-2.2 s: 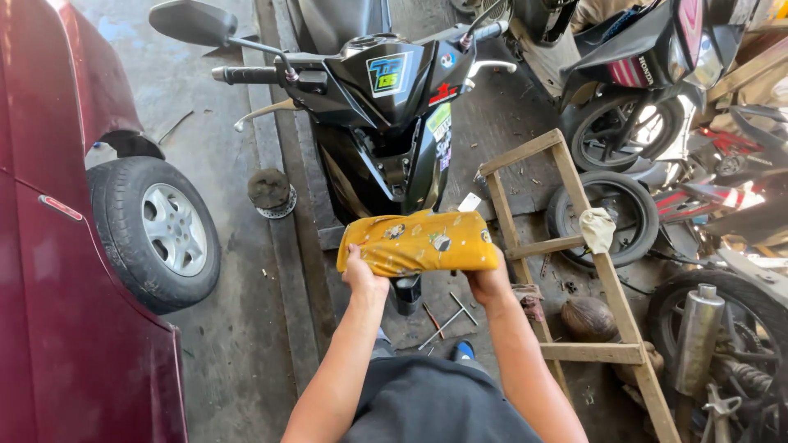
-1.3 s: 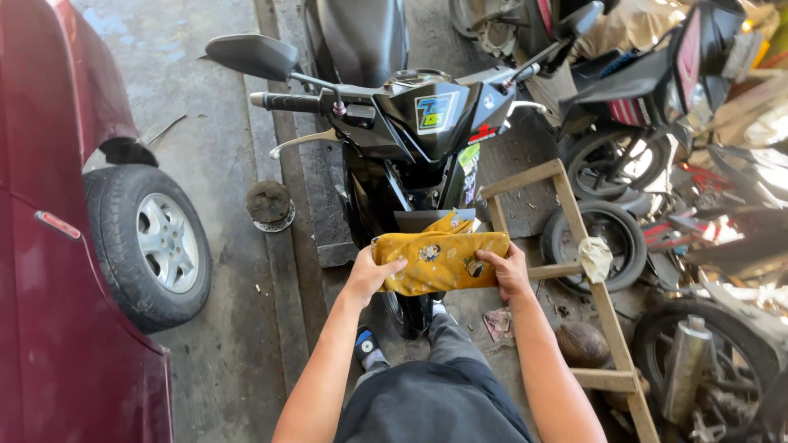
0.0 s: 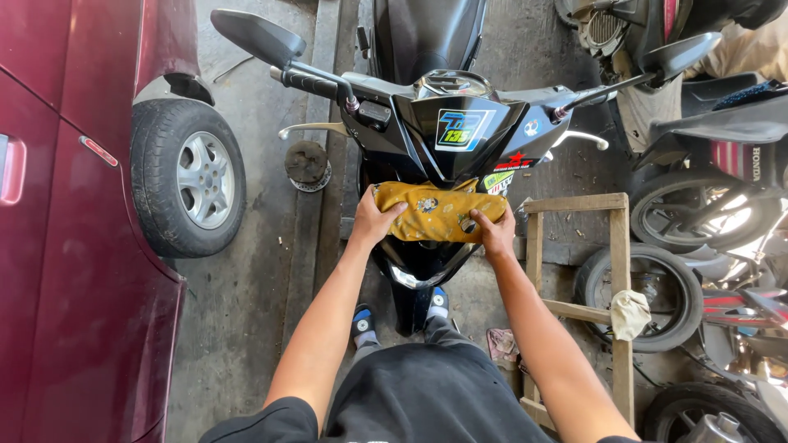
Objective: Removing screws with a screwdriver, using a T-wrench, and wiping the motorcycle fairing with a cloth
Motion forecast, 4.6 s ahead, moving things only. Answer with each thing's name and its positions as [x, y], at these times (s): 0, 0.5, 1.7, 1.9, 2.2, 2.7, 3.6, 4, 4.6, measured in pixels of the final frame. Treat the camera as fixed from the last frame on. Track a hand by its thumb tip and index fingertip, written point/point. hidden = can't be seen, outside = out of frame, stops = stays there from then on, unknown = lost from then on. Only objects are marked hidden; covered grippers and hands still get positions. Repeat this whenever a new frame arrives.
left hand: [409, 203]/[387, 193] [423, 246]/[404, 196] [410, 242]/[426, 183] [417, 242]/[424, 182] [426, 220]/[421, 168] [430, 219]/[420, 175] [422, 212]/[432, 176] [425, 203]/[420, 183] [342, 212]/[344, 193]
right hand: [467, 210]/[484, 205] [445, 234]/[506, 200] [434, 244]/[486, 205] [435, 244]/[486, 200] [442, 224]/[477, 171] [432, 220]/[466, 172] [440, 209]/[454, 178] [437, 200]/[452, 190] [463, 181]/[470, 173]

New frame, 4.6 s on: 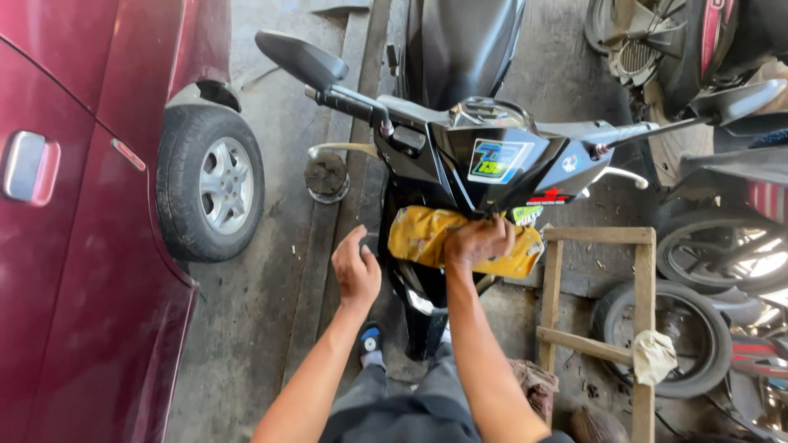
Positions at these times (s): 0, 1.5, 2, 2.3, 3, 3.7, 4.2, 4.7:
yellow patterned cloth bundle: [463, 241] [453, 247] [452, 244] [453, 248] [453, 235] [445, 232] [460, 224] [464, 239]
left hand: [363, 248]/[366, 230] [403, 273]/[417, 242] [422, 277]/[416, 237] [416, 282]/[416, 245] [412, 223]/[413, 196] [415, 245]/[378, 223] [432, 213]/[429, 220] [440, 236]/[426, 239]
right hand: [485, 218]/[494, 213] [435, 266]/[462, 248] [436, 267]/[452, 243] [430, 272]/[441, 235] [428, 253]/[442, 225] [459, 212]/[457, 203] [476, 228]/[478, 218] [487, 239]/[485, 219]

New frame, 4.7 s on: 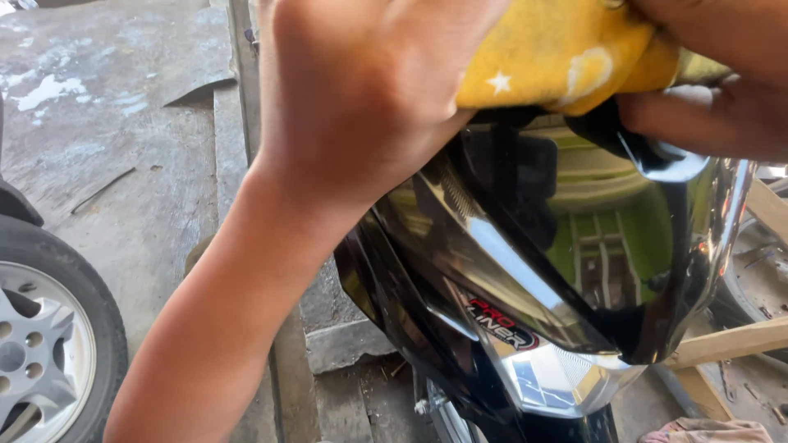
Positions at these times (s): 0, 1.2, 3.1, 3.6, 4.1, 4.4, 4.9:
yellow patterned cloth bundle: [585, 49] [515, 92] [536, 82] [513, 87] [517, 82] [514, 79] [471, 107]
left hand: [521, 43]/outside [459, 80]/[439, 78] [432, 153]/[437, 74] [487, 41]/outside [502, 79]/[404, 31] [578, 65]/outside [606, 100]/[540, 56]
right hand: [612, 93]/[599, 8] [550, 162]/[540, 17] [581, 29]/[555, 47] [572, 39]/outside [565, 97]/outside [563, 189]/[603, 162] [627, 95]/[616, 68]

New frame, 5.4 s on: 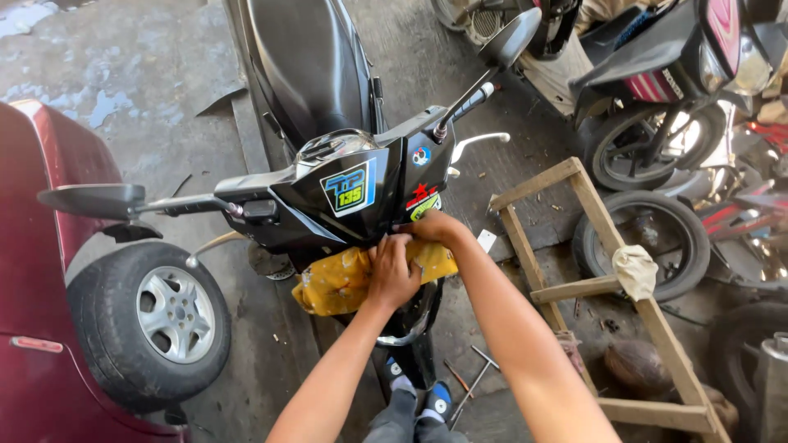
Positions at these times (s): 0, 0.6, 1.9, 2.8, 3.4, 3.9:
yellow patterned cloth bundle: [373, 273] [377, 274] [384, 272] [386, 277] [384, 276] [387, 258]
left hand: [412, 266]/[410, 242] [377, 277]/[357, 248] [384, 284]/[352, 249] [379, 281]/[359, 270] [387, 281]/[363, 267] [395, 259]/[379, 240]
right hand: [404, 233]/[415, 235] [412, 236]/[417, 233] [415, 270]/[403, 232] [400, 266]/[410, 251] [407, 267]/[419, 247] [419, 245]/[407, 228]

